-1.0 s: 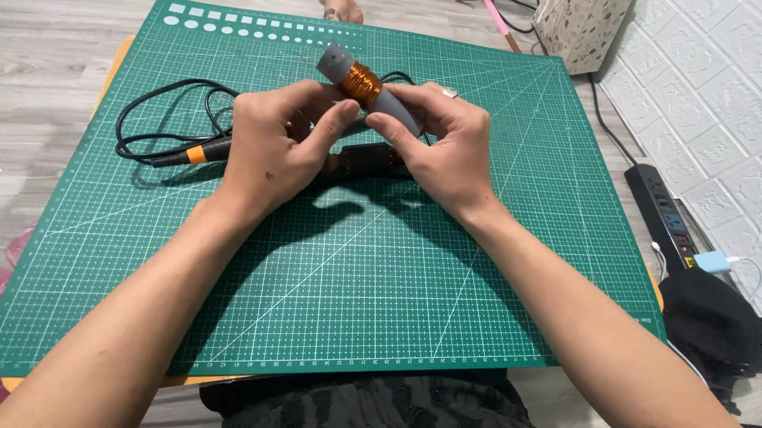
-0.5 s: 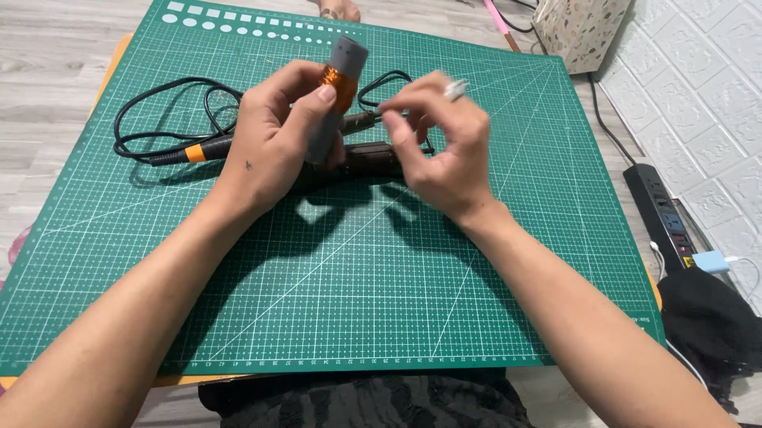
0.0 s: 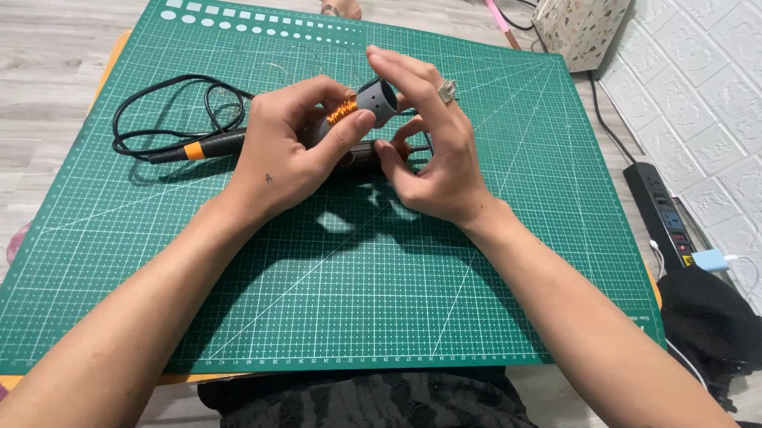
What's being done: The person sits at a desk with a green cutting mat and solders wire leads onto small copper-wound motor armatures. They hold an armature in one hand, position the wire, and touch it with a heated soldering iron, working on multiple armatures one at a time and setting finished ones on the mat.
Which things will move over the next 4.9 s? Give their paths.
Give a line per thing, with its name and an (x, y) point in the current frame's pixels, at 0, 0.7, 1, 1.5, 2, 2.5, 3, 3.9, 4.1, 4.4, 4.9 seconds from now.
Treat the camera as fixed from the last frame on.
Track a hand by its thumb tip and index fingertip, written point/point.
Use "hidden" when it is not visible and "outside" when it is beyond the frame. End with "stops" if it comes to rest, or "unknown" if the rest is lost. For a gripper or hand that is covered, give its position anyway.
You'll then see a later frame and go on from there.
gray plastic tube with copper coil: (342, 117) (345, 112) (345, 111) (346, 111) (345, 143) (346, 153) (319, 128) (237, 46) (229, 44) (147, 24) (180, 34)
left hand: (370, 119)/(361, 122) (370, 115)/(364, 121) (369, 116)/(363, 120) (370, 115)/(366, 119) (369, 148)/(364, 133) (363, 150)/(373, 137) (326, 104)/(336, 119) (209, 5)/(248, 37) (203, 4)/(238, 36) outside/(151, 13) outside/(189, 24)
right hand: (381, 144)/(376, 61) (385, 140)/(377, 64) (385, 141)/(377, 64) (385, 142)/(378, 61) (369, 154)/(370, 58) (355, 168)/(334, 116) (368, 130)/(370, 122) (401, 137)/(391, 136) (386, 138)/(395, 155) (397, 116)/(420, 148) (415, 107)/(426, 102)

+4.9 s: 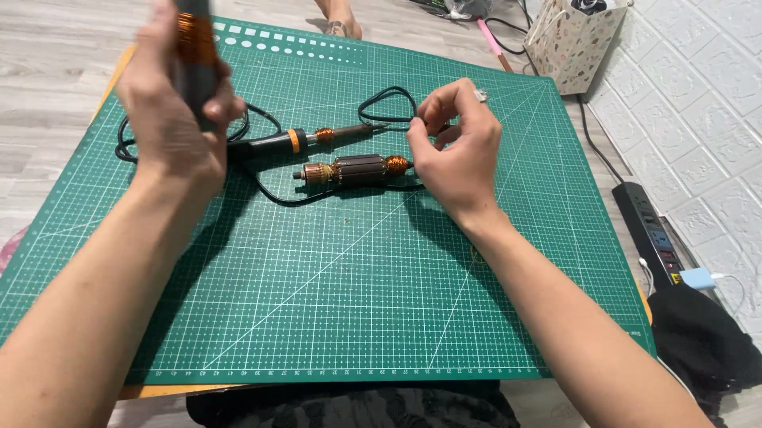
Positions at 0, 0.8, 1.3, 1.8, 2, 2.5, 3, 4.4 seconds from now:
gray plastic tube with copper coil: (195, 50) (344, 141) (284, 85) (347, 150) (351, 164) (360, 180) (328, 115) (361, 145)
left hand: (170, 17)/(204, 40) (344, 124)/(365, 119) (312, 72)/(301, 57) (372, 146)/(371, 129) (370, 159)/(361, 142) (376, 175)/(392, 153) (348, 122)/(339, 75) (379, 151)/(372, 117)
right hand: (416, 123)/(426, 119) (354, 167)/(351, 137) (367, 155)/(360, 147) (384, 127)/(378, 120) (378, 130)/(378, 120) (382, 134)/(385, 127) (373, 147)/(368, 141) (414, 142)/(395, 115)

